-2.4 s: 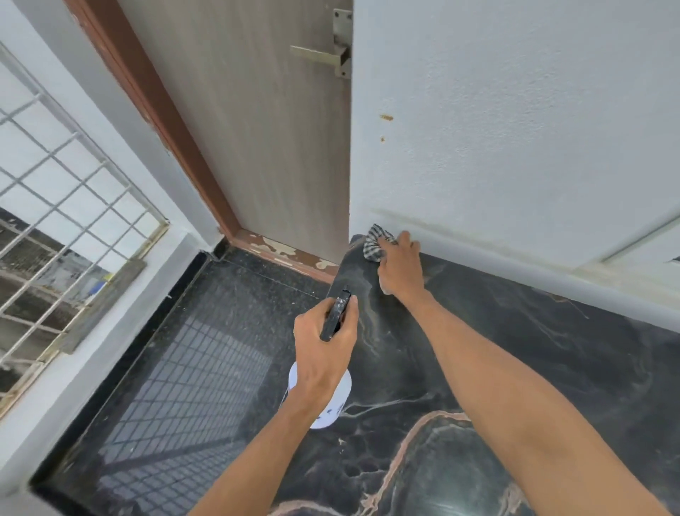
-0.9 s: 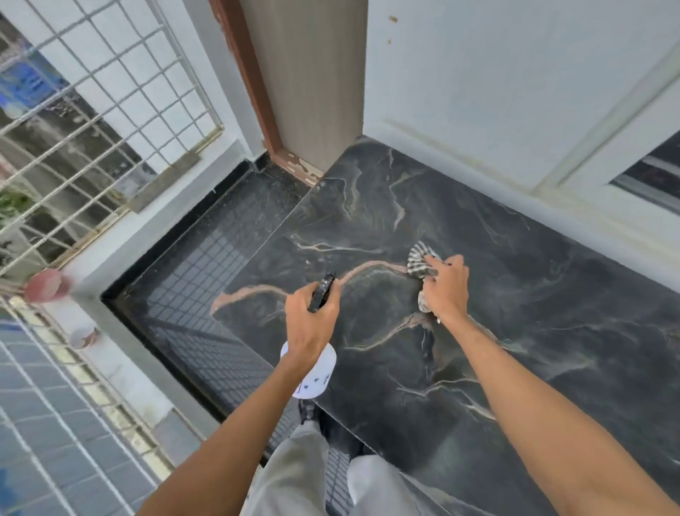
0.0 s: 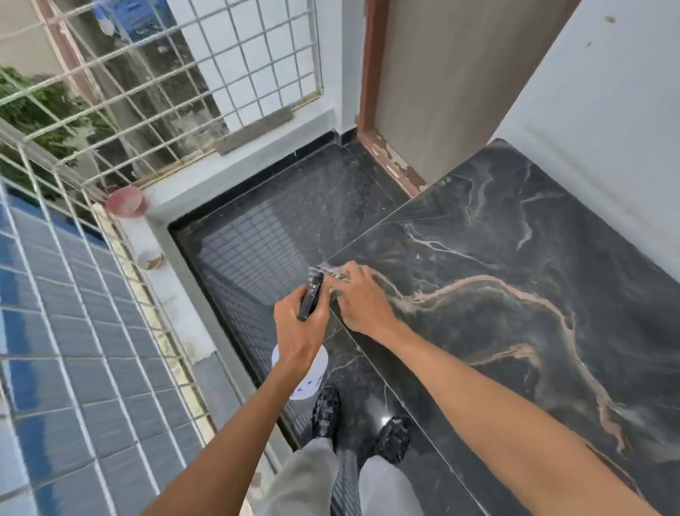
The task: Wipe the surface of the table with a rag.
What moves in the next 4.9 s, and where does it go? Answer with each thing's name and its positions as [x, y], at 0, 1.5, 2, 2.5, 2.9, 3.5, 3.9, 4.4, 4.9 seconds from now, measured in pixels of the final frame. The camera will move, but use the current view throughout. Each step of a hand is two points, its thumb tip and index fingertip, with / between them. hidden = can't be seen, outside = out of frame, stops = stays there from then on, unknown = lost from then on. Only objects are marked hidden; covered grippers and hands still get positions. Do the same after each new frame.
black and white checked rag: [327, 277] [482, 310] [397, 239] [453, 357] [532, 479] outside [669, 504] [556, 360] [631, 302]
white spray bottle with black nozzle: [304, 346] [414, 348] [349, 275] [362, 304] [440, 428] outside [568, 508] [531, 371] [542, 302]
left hand: [324, 286]/[319, 315] [462, 303]/[440, 326] [397, 246]/[384, 264] [420, 289]/[390, 302] [511, 434]/[474, 435] outside [656, 501]/[597, 494] [598, 348]/[554, 359] [597, 278]/[560, 289]
right hand: [346, 294]/[325, 278] [491, 333]/[488, 300] [403, 264]/[398, 243] [446, 389]/[463, 362] [518, 515]/[538, 488] outside outside [560, 386]/[564, 353] [635, 329]/[637, 302]

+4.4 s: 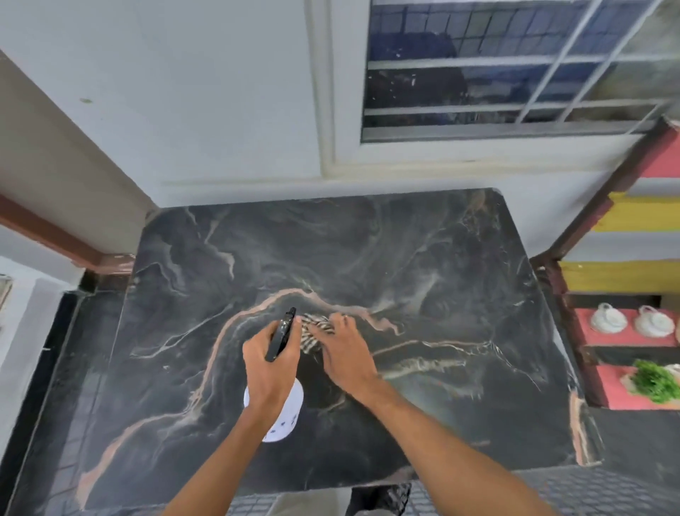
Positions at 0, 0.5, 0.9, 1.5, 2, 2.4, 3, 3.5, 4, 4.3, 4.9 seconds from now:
black and white checked rag: [313, 332] [319, 243] [356, 211] [487, 200] [483, 195] [497, 227] [365, 316] [456, 368] [555, 421] [561, 363] [517, 293]
white spray bottle with black nozzle: [277, 383] [240, 328] [275, 287] [392, 280] [426, 299] [423, 317] [304, 398] [321, 478] [472, 487] [531, 444] [491, 340]
left hand: [296, 319]/[288, 352] [257, 272]/[245, 304] [291, 238]/[279, 266] [405, 236]/[394, 264] [431, 250]/[427, 280] [431, 263]/[423, 295] [321, 330]/[309, 369] [341, 402]/[331, 440] [488, 410]/[474, 451] [547, 376]/[528, 408] [503, 284]/[496, 315]
right hand: [332, 344]/[312, 322] [336, 257]/[323, 239] [369, 223]/[360, 205] [500, 216]/[493, 195] [496, 208]/[491, 187] [508, 244]/[503, 226] [382, 334]/[369, 311] [471, 396]/[465, 361] [579, 457]/[562, 416] [586, 390]/[566, 356] [538, 313]/[526, 286]

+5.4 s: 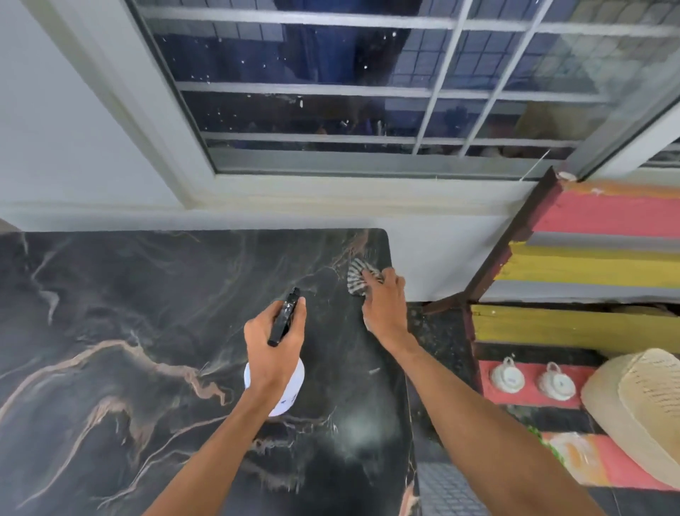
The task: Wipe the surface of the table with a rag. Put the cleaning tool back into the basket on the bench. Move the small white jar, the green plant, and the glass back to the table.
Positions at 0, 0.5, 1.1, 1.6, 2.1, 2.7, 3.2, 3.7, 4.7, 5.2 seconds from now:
black and white checked rag: [360, 277] [364, 253] [325, 400] [383, 505] [532, 487] outside [636, 410] [676, 424] [672, 438] [672, 438]
white spray bottle with black nozzle: [277, 361] [310, 351] outside outside outside outside [659, 404] [649, 403] stops
small white jar with handle: [507, 377] [507, 377] [507, 377] [507, 377] [507, 377] [507, 377] [507, 377] [507, 377] [516, 378] [256, 363]
small white jar with handle: [556, 383] [556, 383] [556, 383] [556, 383] [556, 383] [556, 383] [556, 383] [561, 384] [574, 388] [390, 387]
left hand: [300, 301]/[286, 335] [321, 290]/[311, 327] [220, 462]/outside outside outside outside outside/[662, 380] [642, 405]/[667, 374] [527, 394]/[510, 371] [281, 370]/[263, 355]
right hand: [373, 295]/[366, 271] [383, 270]/[374, 247] [339, 455]/[330, 412] outside outside/[562, 502] outside [670, 434]/[663, 420] outside [559, 398]/[578, 382] [364, 386]/[390, 375]

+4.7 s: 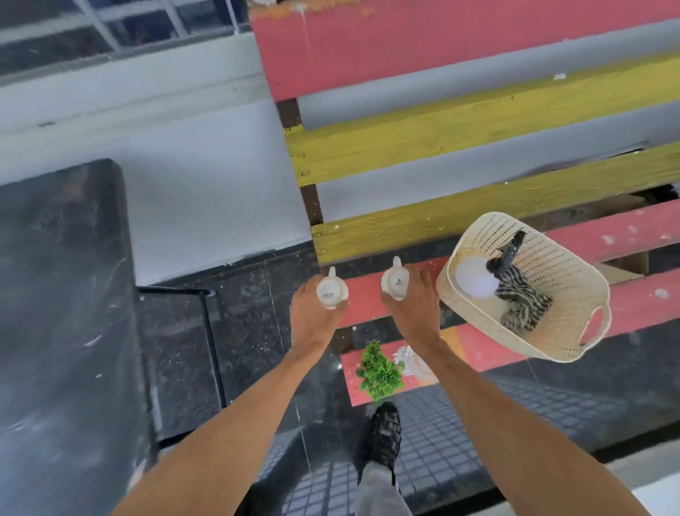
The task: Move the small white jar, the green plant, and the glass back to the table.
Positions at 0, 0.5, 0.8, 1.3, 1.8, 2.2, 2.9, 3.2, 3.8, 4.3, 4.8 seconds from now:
small white jar with handle: [331, 290] outside outside outside outside stops
small white jar with handle: [396, 281] outside outside outside outside stops
small green potted plant: [379, 371] [379, 371] [379, 371] [379, 371] [379, 371] [379, 371] [379, 371] [380, 369] [342, 365] outside outside
clear glass jug: [413, 363] [413, 363] [413, 363] [413, 363] [413, 363] [413, 363] [413, 363] [413, 363] [413, 361] [55, 426] outside
left hand: [347, 303]/[328, 284] outside outside outside outside outside [351, 436]/[338, 376] [391, 406]/[364, 352] [357, 379]/[340, 362] outside outside
right hand: [384, 297]/[404, 273] outside outside outside outside outside [413, 420]/[427, 407] [434, 370]/[458, 366] [432, 383]/[435, 372] [63, 451]/[60, 445] outside

